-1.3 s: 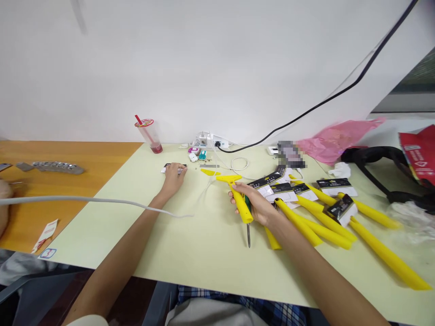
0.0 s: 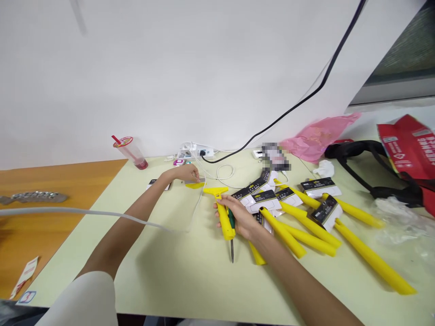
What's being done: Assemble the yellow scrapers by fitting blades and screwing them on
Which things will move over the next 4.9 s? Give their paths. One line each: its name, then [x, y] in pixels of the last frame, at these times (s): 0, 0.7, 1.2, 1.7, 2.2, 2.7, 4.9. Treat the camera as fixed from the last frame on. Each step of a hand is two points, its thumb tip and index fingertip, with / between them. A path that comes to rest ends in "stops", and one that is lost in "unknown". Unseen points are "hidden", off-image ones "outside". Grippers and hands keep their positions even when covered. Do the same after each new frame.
yellow scraper handle: [224, 214] [225, 216] [227, 227] [226, 231] [229, 232] [230, 231] [234, 223]
green and yellow screwdriver: [232, 231] [231, 235] [231, 246] [235, 252] [235, 248] [235, 248] [231, 237]
metal scraper blade: [189, 199] [174, 247] [196, 200] [204, 202] [209, 205] [209, 206] [212, 196]
left hand: [200, 182]/[196, 180] [183, 247]/[174, 255] [201, 200]/[192, 205] [206, 205]/[199, 209] [209, 208]/[202, 212] [209, 208]/[204, 212] [189, 191]/[188, 196]
right hand: [215, 200]/[220, 200] [214, 204]/[216, 201] [205, 214]/[210, 212] [201, 218]/[209, 219] [203, 212]/[209, 217] [204, 212]/[209, 219] [214, 200]/[217, 206]

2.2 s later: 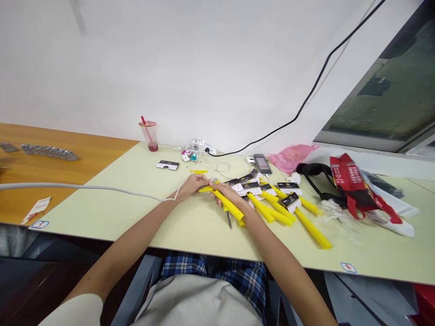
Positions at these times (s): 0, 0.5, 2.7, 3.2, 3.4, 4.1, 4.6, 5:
yellow clamp plate: [199, 171] [199, 171] [198, 168] [199, 166] [197, 164] [209, 183] stops
left hand: [214, 180]/[206, 185] [214, 179]/[208, 185] [201, 165]/[197, 171] [203, 166]/[194, 172] [204, 166]/[200, 171] [204, 179]/[212, 179] [207, 178]/[214, 179] [210, 179]/[215, 178]
right hand: [208, 183]/[211, 190] [209, 184]/[211, 191] [218, 177]/[219, 182] unknown

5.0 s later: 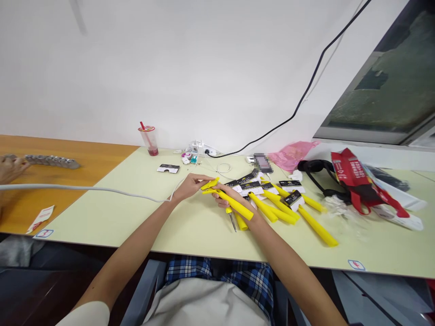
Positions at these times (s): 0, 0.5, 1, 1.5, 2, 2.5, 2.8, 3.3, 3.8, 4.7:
left hand: [210, 181]/[215, 180] [214, 183]/[216, 179] [213, 185]/[215, 182] [211, 183]/[214, 180] [211, 179]/[212, 181] [209, 179]/[203, 183] [210, 178]/[203, 182] [211, 176]/[205, 181] [210, 177]/[203, 181] [211, 179]/[207, 181]

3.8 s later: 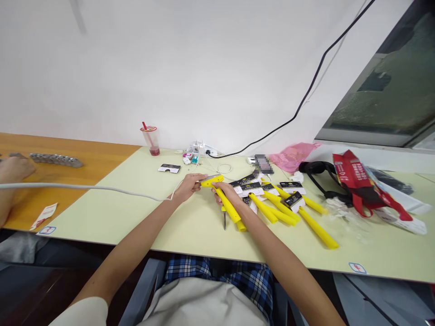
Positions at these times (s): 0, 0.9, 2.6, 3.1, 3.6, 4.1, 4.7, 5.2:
left hand: [211, 177]/[203, 181] [212, 179]/[207, 181] [210, 175]/[202, 179] [211, 176]/[204, 180] [210, 176]/[205, 178] [210, 177]/[207, 178] [213, 180]/[212, 177] [212, 181]/[214, 177]

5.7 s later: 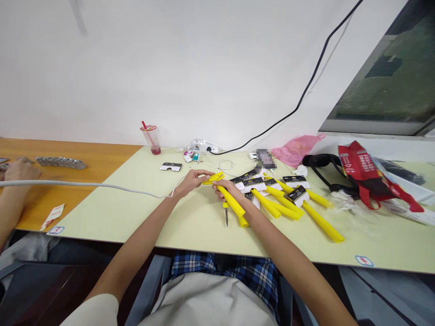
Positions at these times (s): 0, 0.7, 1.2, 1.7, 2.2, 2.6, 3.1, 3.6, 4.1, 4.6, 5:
yellow scraper handle: hidden [228, 197] [228, 198] [228, 199] [229, 202] [231, 194] [230, 194] [238, 194] [246, 193] [244, 198] [244, 196]
green and yellow screwdriver: hidden [226, 208] [226, 210] [226, 210] [227, 213] [227, 206] [226, 204] [233, 203] [241, 203] [239, 207] [240, 203]
yellow clamp plate: [214, 177] [215, 178] [212, 180] [211, 180] [209, 184] [216, 175] [218, 176] [225, 175] [233, 174] [229, 179] [229, 179]
left hand: [212, 177]/[215, 175] [213, 177]/[216, 175] [213, 175]/[207, 181] [213, 175]/[207, 180] [210, 177]/[211, 180] [205, 171]/[207, 172] [203, 180]/[205, 166] [197, 172]/[198, 166] [218, 177]/[215, 175] [216, 175]/[215, 174] [216, 173]/[215, 176]

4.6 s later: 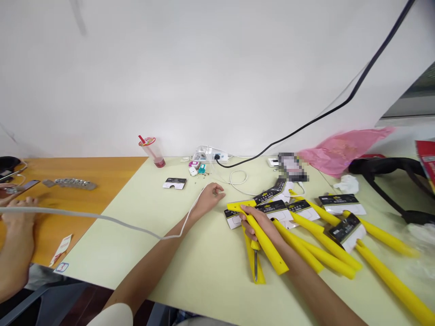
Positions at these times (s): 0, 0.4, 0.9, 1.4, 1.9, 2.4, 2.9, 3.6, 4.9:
yellow scraper handle: [261, 235] [262, 237] [257, 235] [254, 238] [255, 240] [256, 241] [277, 229] [391, 221] [242, 230]
green and yellow screwdriver: [256, 249] [256, 249] [251, 250] [248, 250] [248, 251] [249, 253] [265, 239] [346, 233] [236, 244]
metal scraper blade: hidden hidden hidden hidden hidden hidden hidden [366, 155] [223, 199]
yellow clamp plate: [241, 206] [240, 207] [237, 207] [238, 208] [239, 207] [238, 209] [262, 193] [368, 165] [223, 203]
yellow scraper with card sleeve: [248, 245] [248, 245] [248, 245] [248, 245] [248, 245] [248, 245] [243, 239] [260, 254] [258, 273]
left hand: [225, 194]/[224, 192] [225, 192]/[223, 195] [221, 193]/[221, 197] [226, 210]/[227, 210] [228, 215]/[233, 212] [227, 217]/[232, 217] [231, 217]/[228, 205] [245, 234]/[237, 216] [196, 181]/[196, 182]
right hand: [239, 204]/[242, 217] [238, 204]/[241, 219] [235, 205]/[240, 221] [234, 207]/[239, 223] [234, 207]/[239, 223] [234, 209]/[239, 224] [257, 194]/[263, 209] [361, 169]/[371, 183] [221, 200]/[225, 215]

